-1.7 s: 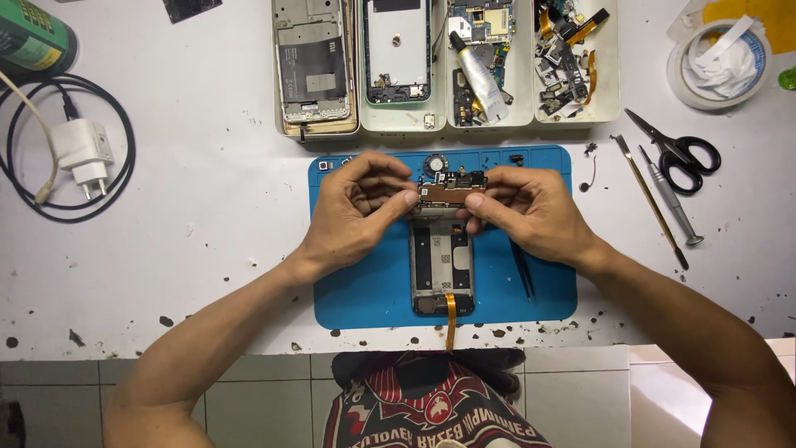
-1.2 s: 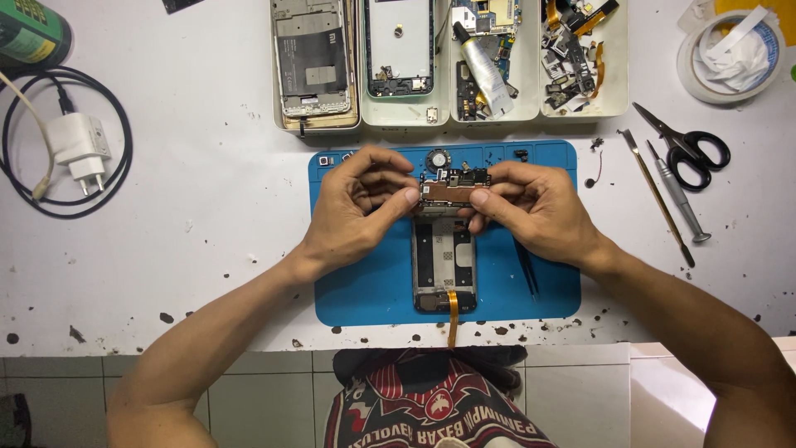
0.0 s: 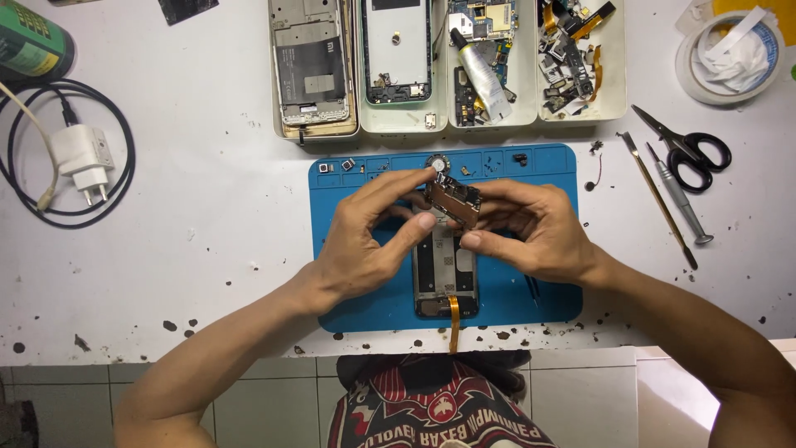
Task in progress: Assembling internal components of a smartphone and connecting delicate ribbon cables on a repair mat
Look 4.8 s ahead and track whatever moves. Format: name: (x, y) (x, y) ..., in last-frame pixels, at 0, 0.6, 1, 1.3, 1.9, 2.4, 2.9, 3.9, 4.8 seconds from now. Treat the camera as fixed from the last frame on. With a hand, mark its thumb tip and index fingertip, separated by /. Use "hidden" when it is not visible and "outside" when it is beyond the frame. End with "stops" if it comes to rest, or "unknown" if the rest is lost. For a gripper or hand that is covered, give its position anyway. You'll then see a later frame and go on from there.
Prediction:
phone motherboard with copper shielding: (453, 202) (438, 208) (440, 212) (437, 215) (445, 210) (474, 161) (465, 165) (444, 199) (450, 247)
left hand: (431, 215)/(437, 169) (429, 215)/(455, 192) (424, 214)/(440, 200) (422, 211)/(439, 201) (425, 215)/(435, 186) (367, 150)/(379, 155) (377, 158)/(382, 162) (421, 216)/(415, 181) (444, 264)/(448, 246)
right hand: (464, 239)/(455, 192) (464, 216)/(466, 177) (471, 213)/(467, 189) (466, 218)/(460, 195) (474, 212)/(469, 199) (509, 172)/(503, 158) (498, 176)/(492, 162) (478, 207)/(472, 192) (467, 242)/(452, 181)

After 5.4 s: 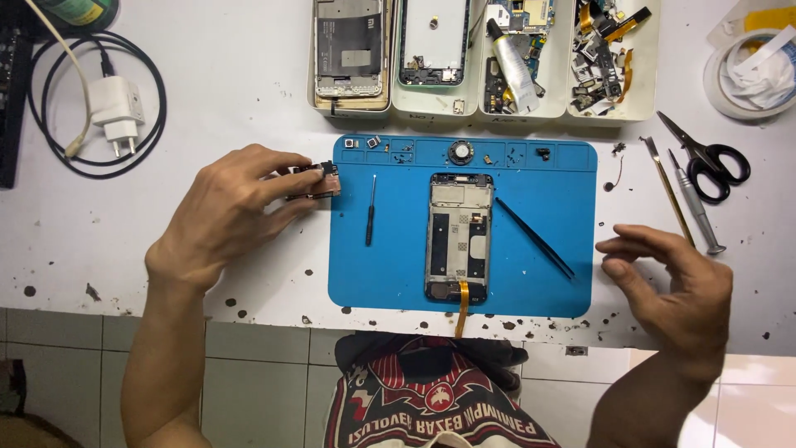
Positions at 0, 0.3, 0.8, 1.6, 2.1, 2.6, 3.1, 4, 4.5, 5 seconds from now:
phone motherboard with copper shielding: (311, 182) (305, 174) (299, 176) (304, 176) (305, 169) (307, 161) stops
small square camera module: (373, 142) (373, 142) (373, 142) (373, 142) (344, 149) (314, 156) (281, 164) hidden hidden hidden
left hand: (311, 207)/(320, 170) (301, 197)/(307, 168) (294, 195)/(308, 168) (300, 194)/(312, 170) (356, 145)/(385, 135) (280, 137)/(283, 140) (286, 179)/(286, 154) (350, 184)/(348, 175) (425, 214)/(441, 206) (423, 209)/(441, 216)
right hand: (603, 262)/(621, 225) (599, 259)/(616, 236) (595, 261)/(613, 237) (593, 266)/(612, 241) (594, 266)/(613, 242) (592, 267)/(611, 243) (591, 266)/(610, 242) (534, 280)/(542, 240) (487, 240)/(484, 215) (494, 219)/(483, 210)

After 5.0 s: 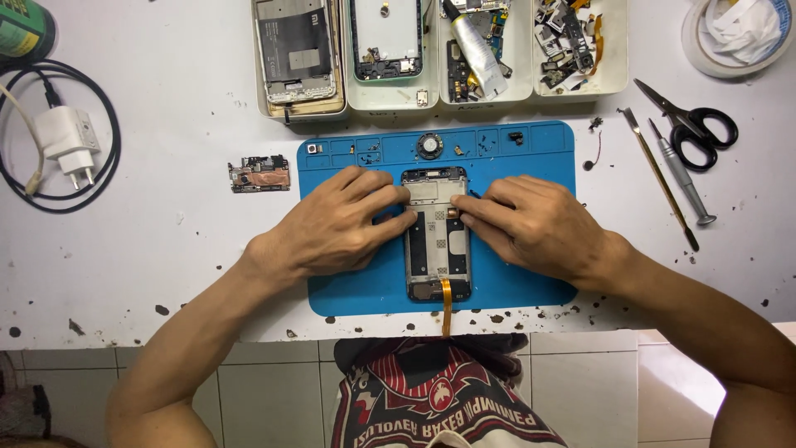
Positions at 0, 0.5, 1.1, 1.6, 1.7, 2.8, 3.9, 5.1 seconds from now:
black tweezers: (475, 195) (475, 195) (475, 195) hidden hidden hidden (519, 181) (526, 173)
left hand: (390, 211)/(411, 216) (388, 207)/(404, 213) (392, 211)/(407, 213) (391, 212)/(405, 218) (392, 213)/(404, 217) (384, 194)/(413, 178) (394, 206)/(414, 193) (395, 209)/(415, 193)
right hand: (466, 213)/(455, 205) (466, 214)/(459, 203) (457, 227)/(456, 201) (456, 229)/(455, 202) (458, 229)/(456, 203) (455, 227)/(458, 200) (515, 190)/(520, 186) (500, 181)/(510, 167)

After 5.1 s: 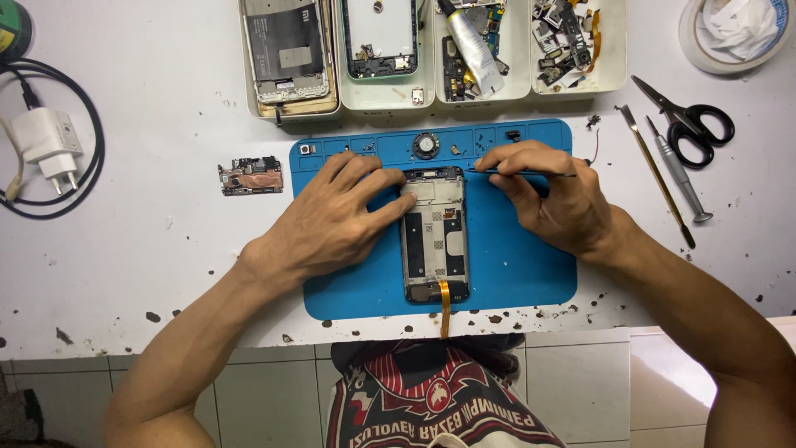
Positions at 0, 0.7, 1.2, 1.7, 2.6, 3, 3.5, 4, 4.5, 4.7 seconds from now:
black tweezers: (525, 173) (527, 169) (531, 156) (542, 156) (557, 142) (563, 149) (546, 143) (523, 205) (519, 199) (490, 165)
left hand: (392, 210)/(411, 194) (393, 213)/(412, 195) (395, 214)/(412, 196) (408, 224)/(439, 199) (413, 183)/(430, 161) (477, 207)/(489, 184) (462, 170)/(483, 161) (418, 148)/(447, 137) (369, 206)/(367, 172) (414, 246)/(398, 157)
right hand: (498, 180)/(509, 167) (497, 180)/(511, 163) (499, 171)/(517, 149) (505, 173)/(534, 147) (524, 159)/(551, 135) (529, 169)/(556, 143) (516, 166)/(538, 136) (519, 229)/(504, 166) (517, 235)/(534, 196) (473, 261)/(481, 172)

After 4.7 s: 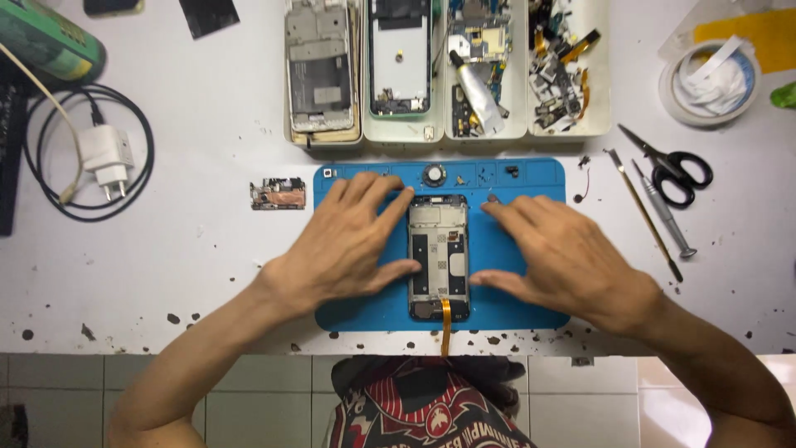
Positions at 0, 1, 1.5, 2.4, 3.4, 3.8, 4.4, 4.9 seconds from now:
left hand: (421, 268)/(411, 188) (429, 278)/(415, 202) (424, 280)/(422, 195) (433, 276)/(435, 197) (428, 275)/(435, 192) (427, 265)/(439, 185) (426, 261)/(441, 185) (428, 261)/(445, 188)
right hand: (475, 285)/(485, 205) (449, 290)/(465, 196) (452, 287)/(467, 194) (490, 232)/(485, 165) (457, 260)/(452, 186) stops

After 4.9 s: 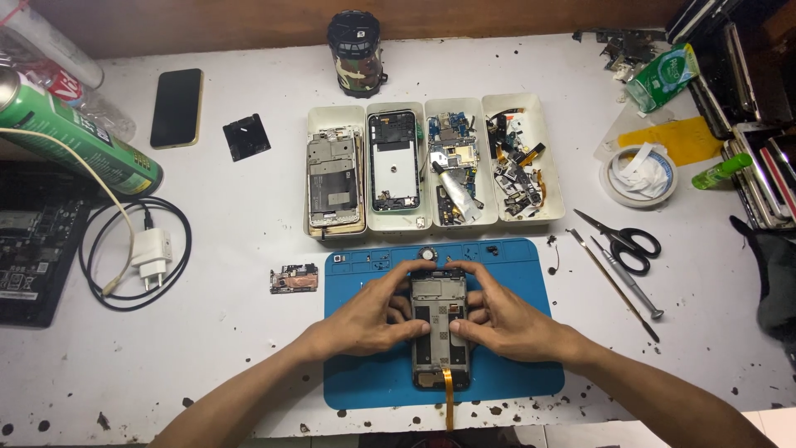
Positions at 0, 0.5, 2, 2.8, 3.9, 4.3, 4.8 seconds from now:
phone frame with orange ribbon cable: (440, 329) (440, 329) (442, 310) (424, 273) stops
left hand: (425, 329)/(436, 264) (425, 329)/(434, 265) (420, 312)/(424, 253) (402, 281)/(387, 228) (392, 278)/(386, 231) (384, 265)/(390, 240) (387, 265)/(391, 237)
right hand: (453, 323)/(444, 261) (453, 325)/(444, 264) (453, 316)/(444, 245) (468, 321)/(447, 268) (476, 304)/(456, 263) (476, 300)/(455, 263) (471, 308)/(452, 262)

